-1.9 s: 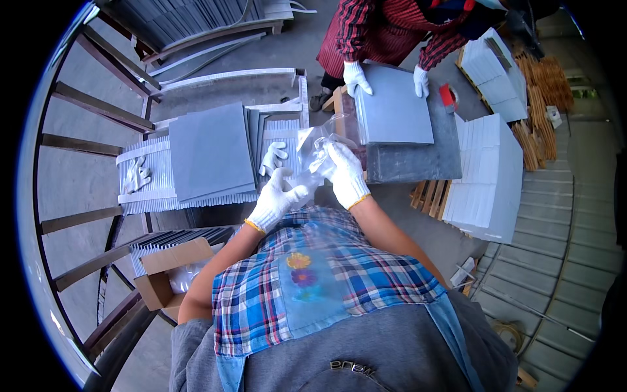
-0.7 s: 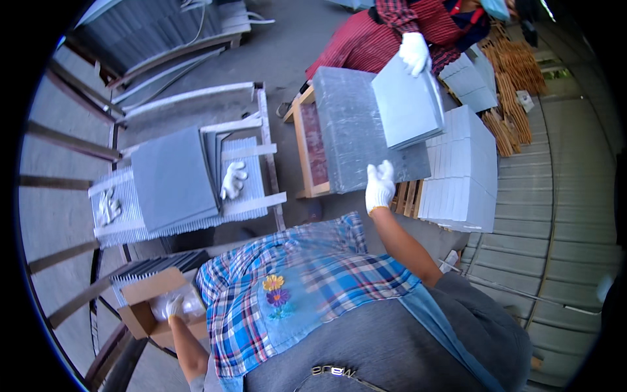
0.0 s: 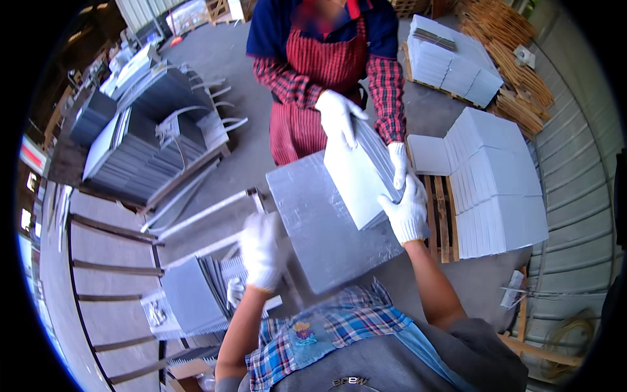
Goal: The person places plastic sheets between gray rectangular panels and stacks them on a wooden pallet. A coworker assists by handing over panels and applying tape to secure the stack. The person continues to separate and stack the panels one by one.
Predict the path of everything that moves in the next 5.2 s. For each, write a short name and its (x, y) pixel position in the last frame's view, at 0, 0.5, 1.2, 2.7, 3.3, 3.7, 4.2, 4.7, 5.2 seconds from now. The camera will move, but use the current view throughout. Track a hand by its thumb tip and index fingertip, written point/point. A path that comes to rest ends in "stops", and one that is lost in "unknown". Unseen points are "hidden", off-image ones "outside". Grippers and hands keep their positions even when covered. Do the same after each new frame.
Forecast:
stack of gray panels: (362, 174) (372, 167) (361, 175) (340, 174) (338, 175) (353, 176) (356, 175) (357, 170) (352, 167)
left hand: (284, 240)/(276, 214) (372, 190)/(404, 166) (360, 202)/(384, 170) (358, 201)/(380, 176) (353, 202)/(376, 175) (352, 201)/(375, 173) (351, 198)/(371, 169) (352, 200)/(371, 171) (355, 202)/(371, 183)
right hand: (382, 198)/(409, 176) (374, 199)/(402, 178) (400, 228)/(387, 227) (363, 209)/(357, 211) (366, 213)/(362, 214) (366, 224)/(379, 215) (351, 213)/(383, 203) (353, 203)/(391, 183) (353, 213)/(376, 190)

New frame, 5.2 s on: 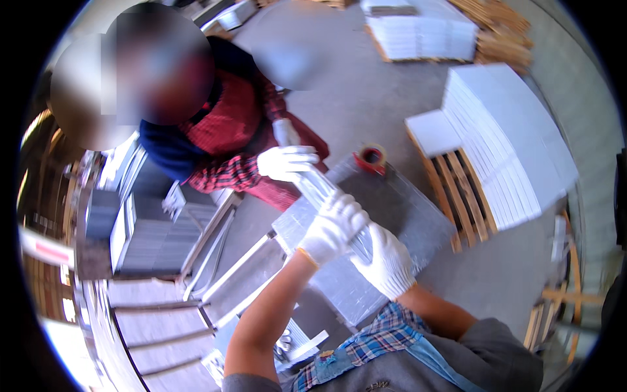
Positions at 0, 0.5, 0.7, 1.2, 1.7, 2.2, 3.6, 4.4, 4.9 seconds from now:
stack of gray panels: (335, 211) (341, 205) (338, 201) (339, 203) (341, 209) (341, 205) (344, 200) (348, 203) (346, 194)
left hand: (354, 241)/(364, 217) (362, 230)/(369, 213) (362, 231)/(369, 211) (364, 229)/(373, 206) (365, 225)/(374, 203) (368, 225)/(373, 204) (372, 223)/(377, 201) (373, 223)/(382, 200) (377, 214)/(384, 191)
right hand: (355, 255)/(371, 224) (362, 252)/(377, 219) (363, 251)/(378, 217) (367, 249)/(385, 211) (361, 240)/(386, 209) (359, 236)/(386, 210) (365, 233)/(391, 203) (366, 231)/(392, 200) (371, 225)/(394, 192)

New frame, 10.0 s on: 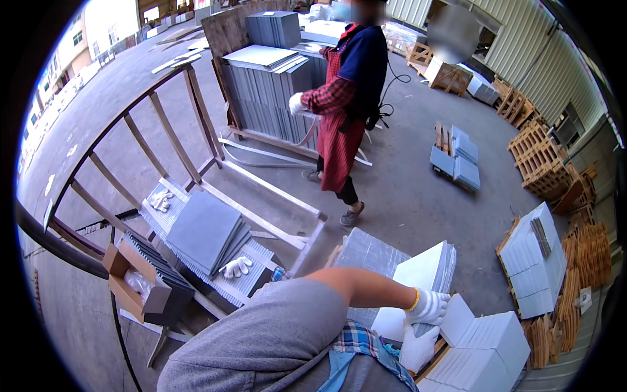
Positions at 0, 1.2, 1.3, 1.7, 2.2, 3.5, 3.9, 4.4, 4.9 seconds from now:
left hand: (410, 326)/(433, 321) (414, 323)/(431, 321) (414, 322)/(430, 320) (416, 322)/(431, 320) (417, 322)/(432, 321) (412, 309)/(439, 306) (410, 309)/(439, 303) (410, 309)/(437, 304) (409, 310)/(435, 307)

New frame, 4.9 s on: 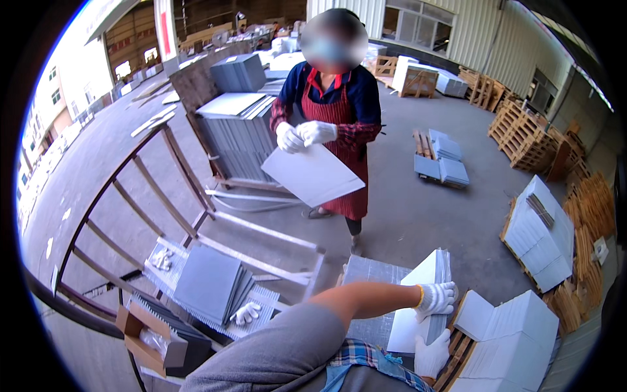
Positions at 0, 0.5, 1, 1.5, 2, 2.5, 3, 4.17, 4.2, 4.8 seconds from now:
left hand: (418, 320)/(443, 311) (415, 318)/(443, 309) (416, 318)/(443, 309) (417, 318)/(444, 309) (418, 317)/(443, 307) (416, 317)/(443, 307) (418, 316)/(445, 307) (421, 315)/(444, 308) (421, 315)/(444, 308) (432, 312)/(445, 310)
right hand: (419, 340)/(448, 332) (416, 340)/(445, 333) (415, 339)/(445, 331) (419, 338)/(447, 332) (421, 339)/(459, 333) (407, 337)/(440, 343) (405, 339)/(438, 344) (432, 339)/(430, 333) (435, 330)/(432, 325) (428, 258)/(416, 262)

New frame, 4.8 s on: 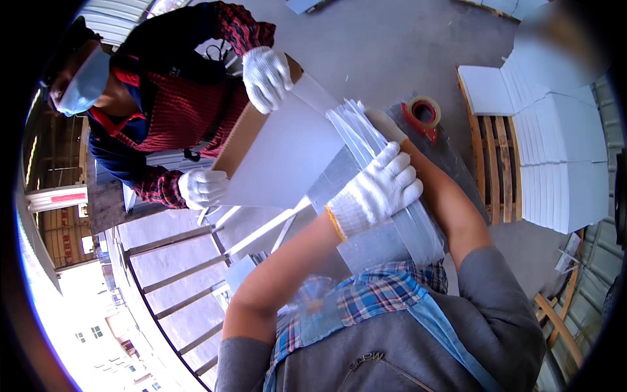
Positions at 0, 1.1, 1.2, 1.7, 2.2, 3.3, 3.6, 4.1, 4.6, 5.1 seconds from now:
stack of gray panels: (387, 186) (382, 191) (387, 189) (381, 188) (389, 182) (396, 171) stops
left hand: (400, 200)/(416, 185) (392, 212)/(407, 194) (393, 214)/(410, 194) (391, 204)/(413, 179) (403, 197)/(427, 170) (409, 196)/(434, 162) (410, 193)/(433, 164) (409, 196)/(433, 165) stops
right hand: (359, 105)/(353, 120) (361, 116)/(353, 114) (382, 122)/(375, 116) (407, 248)/(448, 217) (422, 232)/(452, 211) (435, 210)/(474, 200) (435, 207)/(470, 197) (434, 208)/(468, 197) (431, 214)/(465, 202) (429, 215)/(463, 203)

